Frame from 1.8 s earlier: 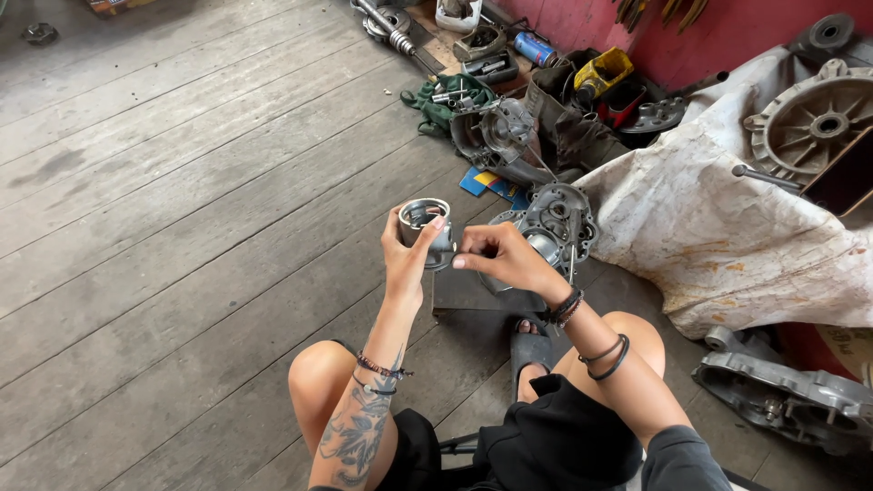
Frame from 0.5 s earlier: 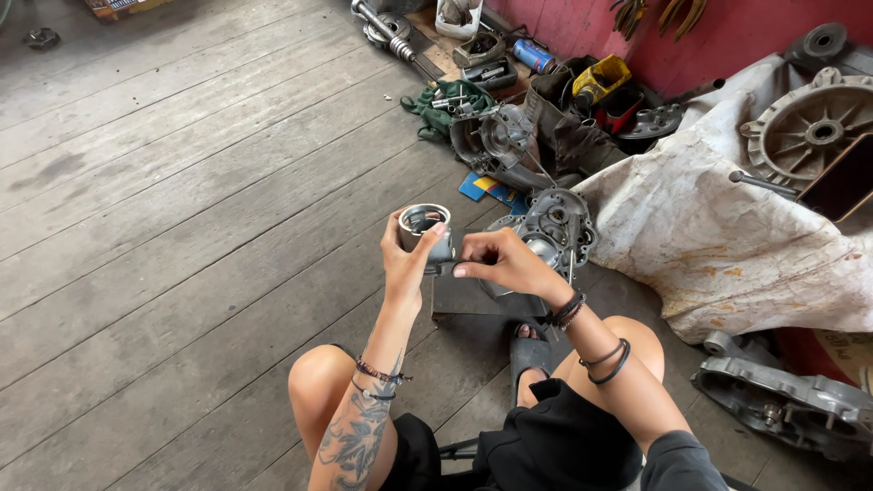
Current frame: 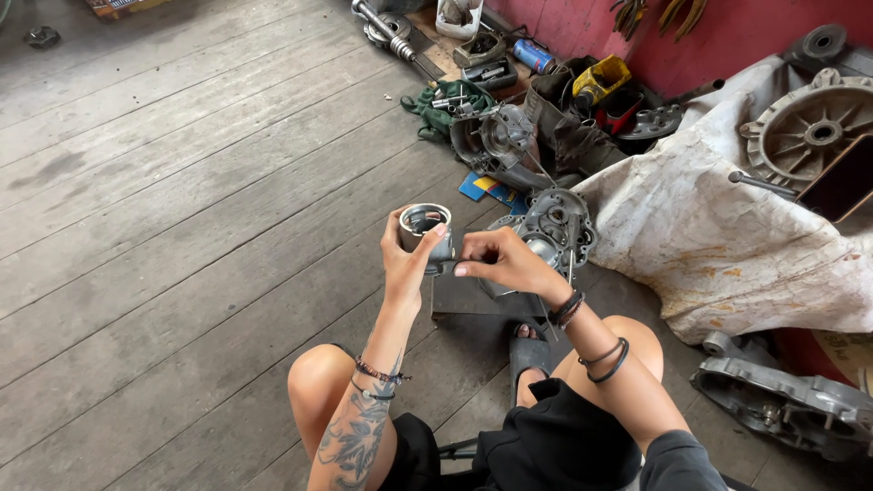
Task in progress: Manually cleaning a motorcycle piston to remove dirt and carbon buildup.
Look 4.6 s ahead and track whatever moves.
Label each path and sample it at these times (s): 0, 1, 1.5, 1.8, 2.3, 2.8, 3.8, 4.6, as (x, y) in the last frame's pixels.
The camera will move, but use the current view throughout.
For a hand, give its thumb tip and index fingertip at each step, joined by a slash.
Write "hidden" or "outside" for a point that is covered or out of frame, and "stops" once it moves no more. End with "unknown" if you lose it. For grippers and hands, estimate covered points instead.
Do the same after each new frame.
silver metal piston: (427, 236) (448, 243) (458, 248) (417, 243) (412, 239) (408, 241) (412, 243) (417, 243)
small dark piece of sandpaper: (458, 258) (483, 202) (499, 191) (497, 195) (439, 259) (436, 273) (453, 240) (448, 235)
left hand: (446, 226)/(425, 210) (477, 259)/(443, 228) (450, 229)/(437, 227) (389, 213)/(415, 208) (377, 216)/(404, 210) (375, 216)/(399, 210) (381, 214)/(406, 210) (385, 215)/(410, 212)
right hand: (453, 267)/(467, 267) (487, 209)/(489, 221) (503, 199)/(500, 213) (506, 202)/(493, 213) (446, 265)/(449, 251) (439, 278)/(448, 267) (457, 251)/(455, 229) (461, 254)/(442, 227)

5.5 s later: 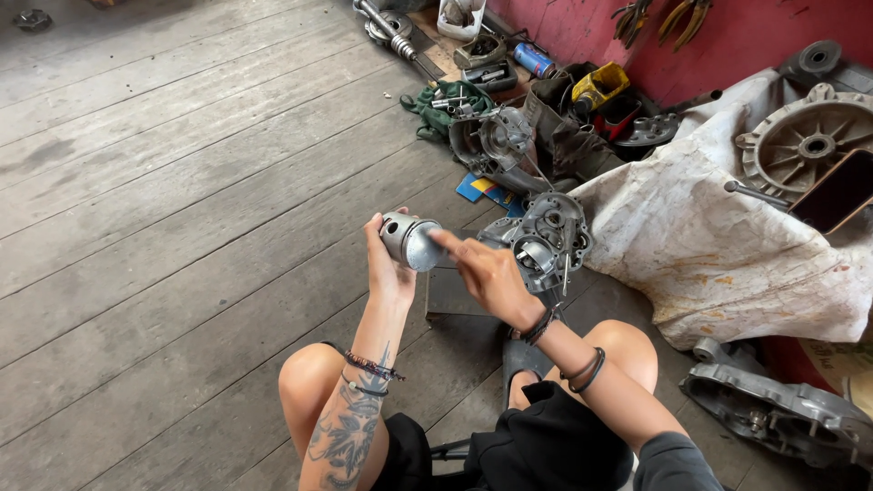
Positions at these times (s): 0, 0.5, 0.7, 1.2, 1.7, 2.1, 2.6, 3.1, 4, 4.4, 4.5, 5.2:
silver metal piston: (412, 241) (418, 243) (418, 247) (411, 243) (410, 238) (436, 228) (428, 232) (431, 224) stops
small dark piece of sandpaper: (438, 243) (452, 230) (449, 238) (430, 273) (430, 262) (464, 223) (442, 245) (436, 264) (439, 257) (435, 262) (459, 229) (456, 232)
left hand: (382, 213)/(407, 211) (386, 212)/(412, 211) (388, 215)/(415, 213) (379, 214)/(408, 211) (377, 216)/(406, 211) (404, 209)/(433, 220) (396, 213)/(429, 227) (407, 213)/(424, 219) (403, 212)/(432, 222) stops
right hand: (454, 253)/(430, 228) (463, 242)/(440, 219) (464, 248)/(444, 224) (455, 271)/(425, 260) (455, 264)/(429, 245) (473, 235)/(456, 207) (461, 253)/(434, 235) (459, 265)/(427, 250) (465, 261)/(436, 245) (461, 266)/(431, 253) (474, 248)/(450, 227) (469, 245)/(447, 225)

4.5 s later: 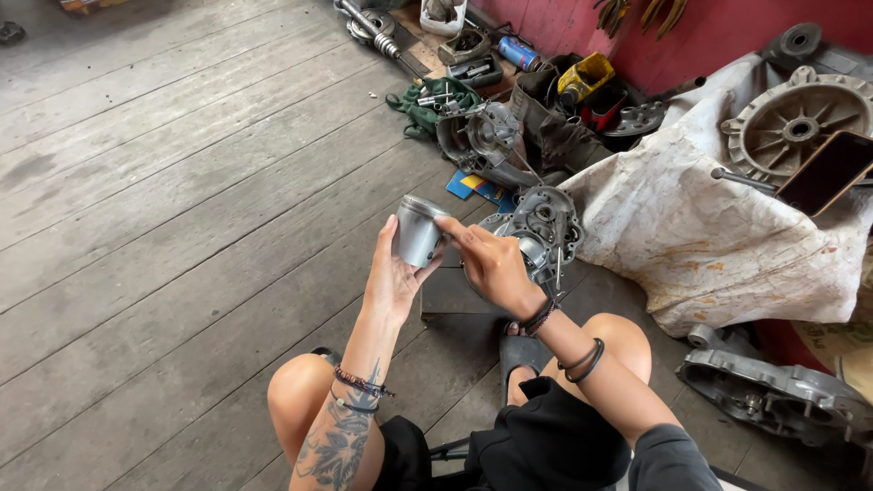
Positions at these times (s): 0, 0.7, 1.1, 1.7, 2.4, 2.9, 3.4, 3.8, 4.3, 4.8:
small dark piece of sandpaper: (445, 230) (442, 234) (438, 236) (423, 267) (424, 263) (420, 258) (433, 237) (428, 246) (427, 250) (418, 262)
right hand: (460, 249)/(435, 229) (456, 246)/(432, 227) (451, 249)/(427, 230) (444, 271)/(411, 259) (441, 272)/(411, 260) (446, 264)/(416, 250) (449, 253)/(423, 232) (446, 258)/(419, 239) (445, 264)/(420, 244) (445, 266)/(415, 250)

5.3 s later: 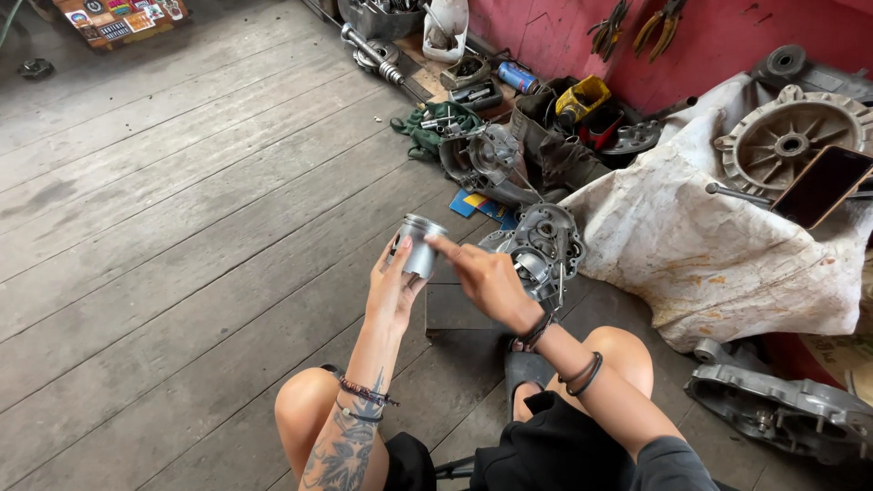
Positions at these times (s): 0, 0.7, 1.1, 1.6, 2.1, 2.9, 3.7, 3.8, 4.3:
small dark piece of sandpaper: (435, 247) (424, 268) (425, 269) (438, 242) (437, 244) (434, 247) (437, 247) (432, 255) (426, 271)
right hand: (453, 262)/(427, 243) (450, 273)/(420, 256) (447, 274)/(418, 257) (454, 259)/(430, 237) (454, 260)/(429, 240) (452, 263)/(426, 242) (449, 265)/(426, 243) (448, 271)/(424, 251) (442, 280)/(418, 263)

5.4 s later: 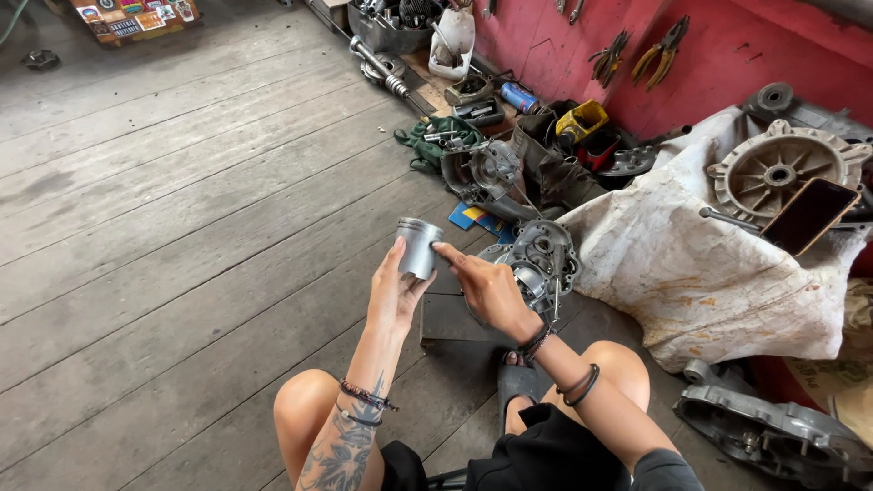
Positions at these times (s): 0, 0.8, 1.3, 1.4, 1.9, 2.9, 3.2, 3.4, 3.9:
small dark piece of sandpaper: (441, 254) (444, 268) (457, 253) (456, 261) (447, 277) (445, 276) (441, 285) (452, 261) (445, 275)
left hand: (402, 240)/(410, 241) (417, 244)/(420, 240) (426, 255)/(429, 240) (422, 254)/(430, 241) (414, 238)/(426, 233) (421, 246)/(425, 241) (397, 235)/(422, 234) (402, 239)/(422, 232) (406, 244)/(420, 231)
right hand: (453, 272)/(432, 249) (456, 275)/(436, 258) (465, 265)/(446, 244) (464, 271)/(444, 249) (460, 283)/(439, 267) (458, 283)/(435, 265) (456, 290)/(435, 274) (457, 273)/(439, 251) (458, 287)/(437, 270)

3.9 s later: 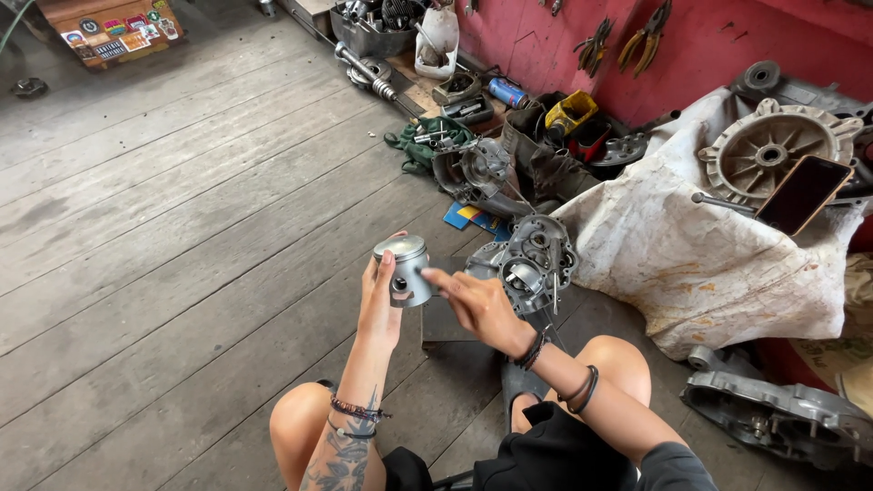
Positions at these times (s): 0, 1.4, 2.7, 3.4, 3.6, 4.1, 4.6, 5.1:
small dark piece of sandpaper: (432, 281) (421, 300) (430, 282) (425, 288) (422, 295) (427, 301) (422, 292) (426, 281)
left hand: (390, 252)/(405, 237) (403, 258)/(402, 238) (387, 251)/(403, 240) (374, 248)/(398, 241) stops
right hand: (446, 291)/(423, 276) (445, 301)/(414, 292) (443, 290)/(419, 275) (443, 295)/(417, 281) (440, 300)/(413, 288) (439, 306)/(411, 297) (439, 297)/(415, 285) (440, 289)/(415, 273)

